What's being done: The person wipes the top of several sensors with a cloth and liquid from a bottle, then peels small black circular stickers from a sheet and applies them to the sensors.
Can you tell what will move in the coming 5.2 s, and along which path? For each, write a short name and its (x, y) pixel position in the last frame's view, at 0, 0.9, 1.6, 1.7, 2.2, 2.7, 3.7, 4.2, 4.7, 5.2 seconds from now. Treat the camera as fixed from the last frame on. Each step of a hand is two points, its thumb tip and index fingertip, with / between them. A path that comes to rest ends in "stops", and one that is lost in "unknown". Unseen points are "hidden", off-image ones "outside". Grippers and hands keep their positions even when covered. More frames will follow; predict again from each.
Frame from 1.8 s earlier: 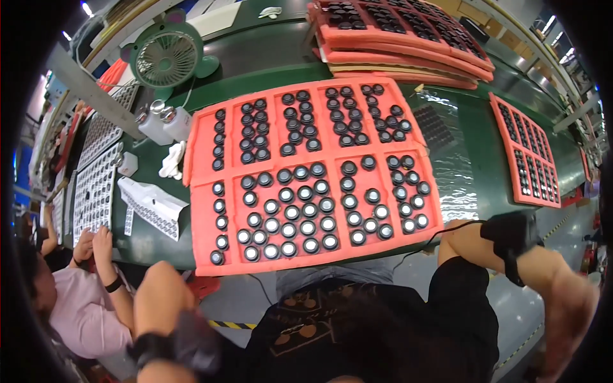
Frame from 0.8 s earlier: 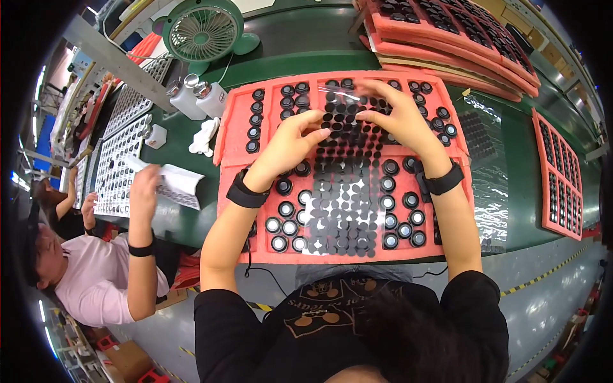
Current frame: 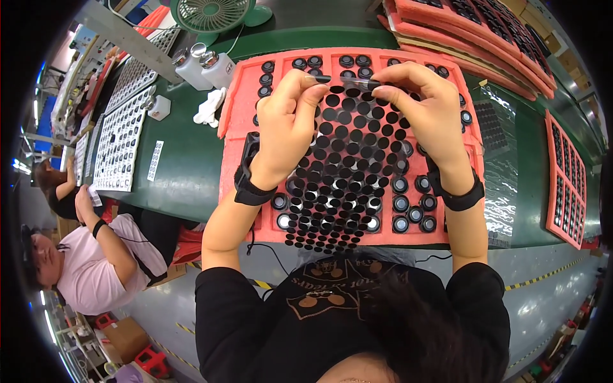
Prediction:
clear sheet of black round stickers: (343, 168) (335, 174) (348, 190) (349, 194) (348, 191) (347, 191) (349, 193) (347, 194) (343, 186) (350, 179)
left hand: (321, 89)/(320, 91) (320, 86)/(322, 85) (338, 98)/(348, 102) (332, 95)/(344, 102) (329, 93)/(338, 105) (328, 91)/(340, 102) (334, 113)/(348, 110) (338, 111)/(347, 111) (317, 82)/(331, 86) (335, 91)/(335, 81)
right hand: (380, 91)/(378, 78) (369, 99)/(364, 88) (355, 101)/(350, 75) (351, 107)/(348, 80) (343, 106)/(343, 71) (343, 100)/(352, 72) (351, 117)/(360, 105) (356, 118)/(361, 116) (350, 111)/(363, 100) (360, 111)/(351, 55)

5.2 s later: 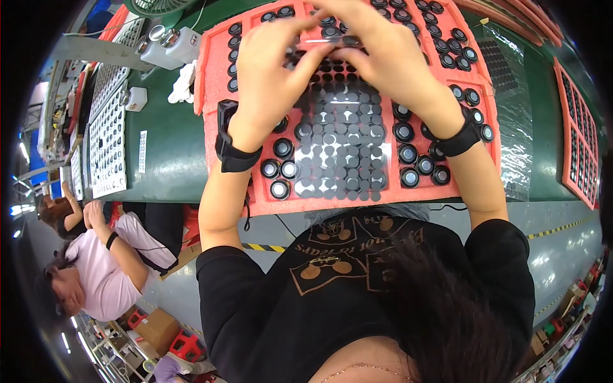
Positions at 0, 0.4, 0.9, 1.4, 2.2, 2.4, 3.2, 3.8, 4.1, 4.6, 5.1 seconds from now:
clear sheet of black round stickers: (341, 129) (336, 139) (344, 143) (344, 143) (345, 150) stops
left hand: (307, 32)/(305, 21) (316, 45)/(313, 42) (312, 53)/(312, 50) (316, 51)/(315, 49) (328, 68)/(322, 68) (333, 71)/(326, 71) (333, 74)/(324, 76) (330, 73)/(322, 75) (328, 71)/(320, 71) (328, 71)/(321, 69) (334, 70)/(327, 73)
right hand: (341, 50)/outside (348, 47)/outside (342, 51)/outside (354, 40)/(314, 8) (417, 90)/(406, 34) (417, 86)/(410, 27) (417, 90)/(410, 33) (414, 84)/(406, 36) (416, 104)/(407, 69) (415, 109)/(411, 78) (420, 116)/(417, 100)

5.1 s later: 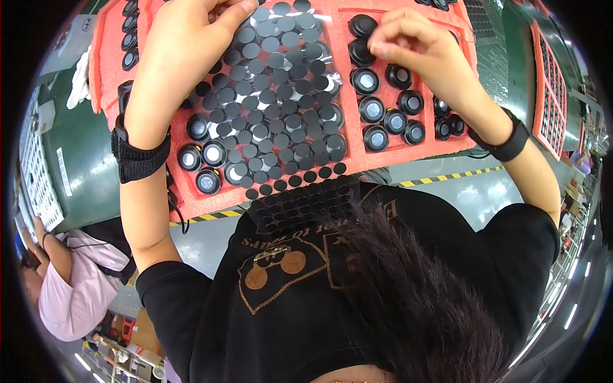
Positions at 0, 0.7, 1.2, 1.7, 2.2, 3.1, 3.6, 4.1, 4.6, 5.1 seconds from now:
clear sheet of black round stickers: (280, 110) (277, 112) (280, 113) (311, 163) (311, 175) (279, 138) (274, 133) (276, 135) (279, 137) (292, 151)
left hand: (254, 5)/(244, 11) (250, 6)/(242, 12) (252, 9)/(245, 10) (318, 92)/(326, 79) (327, 103)/(326, 93) (275, 47)/(274, 32) (264, 39)/(256, 33) (265, 41)/(257, 34) (270, 44)/(261, 37) unknown
right hand: (380, 57)/(376, 38) (375, 81)/(374, 77) (384, 74)/(378, 26) (396, 113)/(403, 86) (396, 136)/(407, 132) (389, 110)/(421, 79) (380, 110)/(407, 83) (403, 110)/(407, 98) (409, 120)/(410, 116) (404, 121)/(408, 115)

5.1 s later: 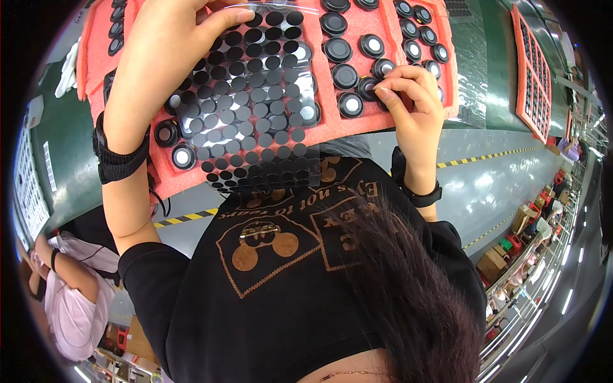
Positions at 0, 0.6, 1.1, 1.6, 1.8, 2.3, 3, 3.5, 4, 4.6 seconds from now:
clear sheet of black round stickers: (262, 114) (279, 130) (280, 136) (280, 136) (280, 139) (252, 118) (256, 120) (259, 117) (261, 117) (264, 116)
black round sticker: hidden hidden hidden hidden (343, 74) (355, 105) stops
right hand: (379, 91)/(382, 84) (358, 80)/(382, 40) (340, 73)/(342, 56) (343, 81)/(348, 65) (350, 79)/(350, 65) (363, 106)/(379, 64) (365, 99)/(370, 75) (407, 100)/(408, 96) unknown

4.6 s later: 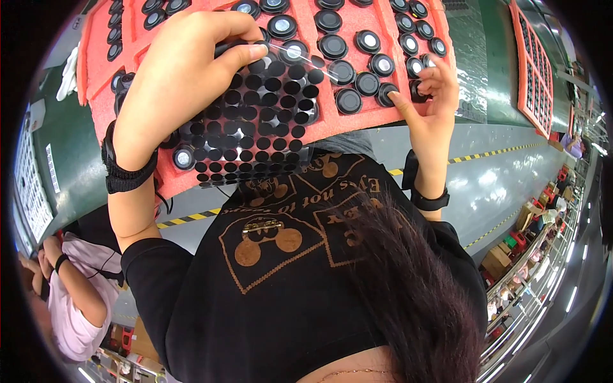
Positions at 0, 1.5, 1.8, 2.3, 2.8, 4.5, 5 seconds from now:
clear sheet of black round stickers: (257, 117) (308, 132) (306, 129) (314, 131) (311, 114) stops
black round sticker: hidden hidden hidden (337, 88) (437, 87) stops
black round sticker: hidden hidden hidden (339, 71) (455, 55) hidden hidden
left hand: (255, 52)/(250, 42) (300, 81)/(302, 73) (300, 69)/(303, 59) (308, 81)/(307, 75) (281, 56)/(281, 58) (271, 52)/(273, 51) unknown
right hand: (402, 86)/(410, 74) (352, 91)/(362, 51) (367, 89)/(372, 55) (341, 93)/(381, 30) (434, 90)/(497, 66) (439, 89)/(459, 68) (446, 78)/(465, 63)

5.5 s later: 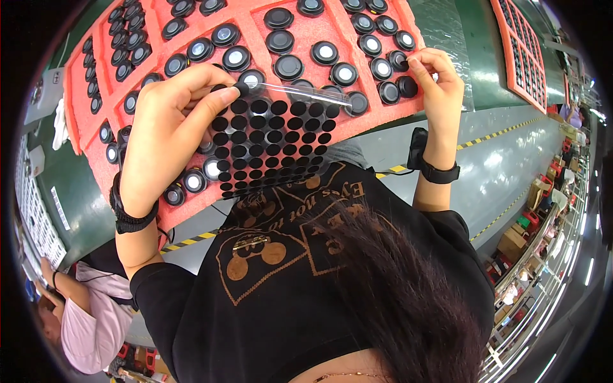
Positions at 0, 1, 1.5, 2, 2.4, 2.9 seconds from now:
clear sheet of black round stickers: (272, 141) (273, 141) (263, 149) (264, 157) (257, 160) (273, 155)
left hand: (228, 92)/(230, 90) (234, 92)/(237, 85) (237, 96)/(241, 85) (243, 92)/(250, 102) (240, 103)/(251, 106) (229, 89)/(240, 97)
right hand: (412, 61)/(411, 57) (419, 58)/(437, 34) (275, 101)/(271, 79) (270, 108)/(262, 93) (257, 112)/(253, 99) (320, 91)/(375, 43)

